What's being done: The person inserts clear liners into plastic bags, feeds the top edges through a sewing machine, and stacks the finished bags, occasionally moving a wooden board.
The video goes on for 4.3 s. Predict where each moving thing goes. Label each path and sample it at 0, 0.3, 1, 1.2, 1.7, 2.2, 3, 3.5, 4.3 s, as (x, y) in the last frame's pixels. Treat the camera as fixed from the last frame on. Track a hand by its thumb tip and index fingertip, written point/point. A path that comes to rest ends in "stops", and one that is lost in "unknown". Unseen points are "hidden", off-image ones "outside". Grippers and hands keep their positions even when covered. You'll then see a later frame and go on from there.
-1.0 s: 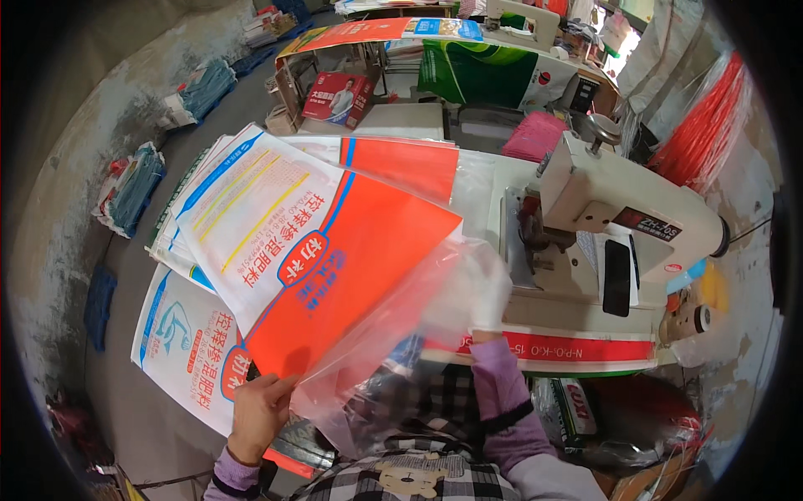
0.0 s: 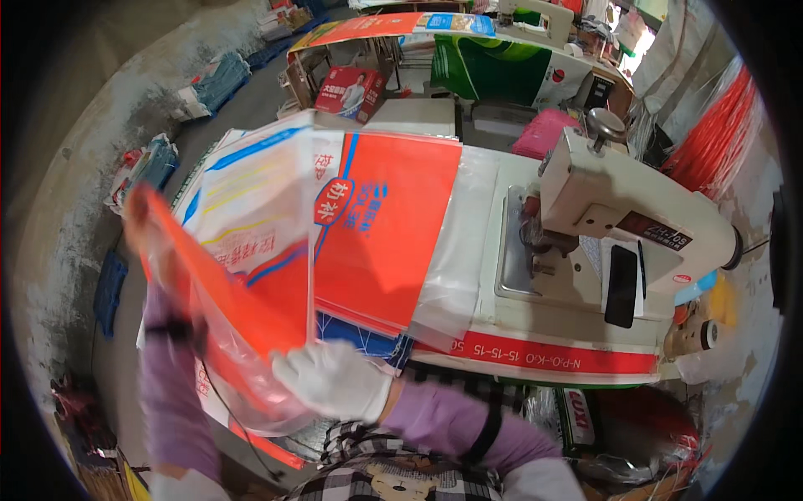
orange and white printed bag with clear liner: (248, 267) (379, 248) (433, 258) (429, 231) (410, 246) (421, 274) (423, 249) (404, 238) (393, 232)
left hand: (176, 210)/(179, 198) (440, 166)/(457, 157) (500, 218)/(511, 216) (429, 359)/(485, 341) (442, 391)/(418, 395) (435, 430)/(443, 401) (433, 441)/(435, 431) (434, 403)/(443, 396) (218, 239)/(229, 230)
right hand: (314, 370)/(302, 356) (489, 368)/(486, 356) (498, 387)/(500, 371) (492, 372)/(498, 353) (459, 323)/(454, 307) (457, 403)/(476, 369) (496, 292)/(512, 263) (464, 368)/(497, 326) (488, 359)/(494, 343)

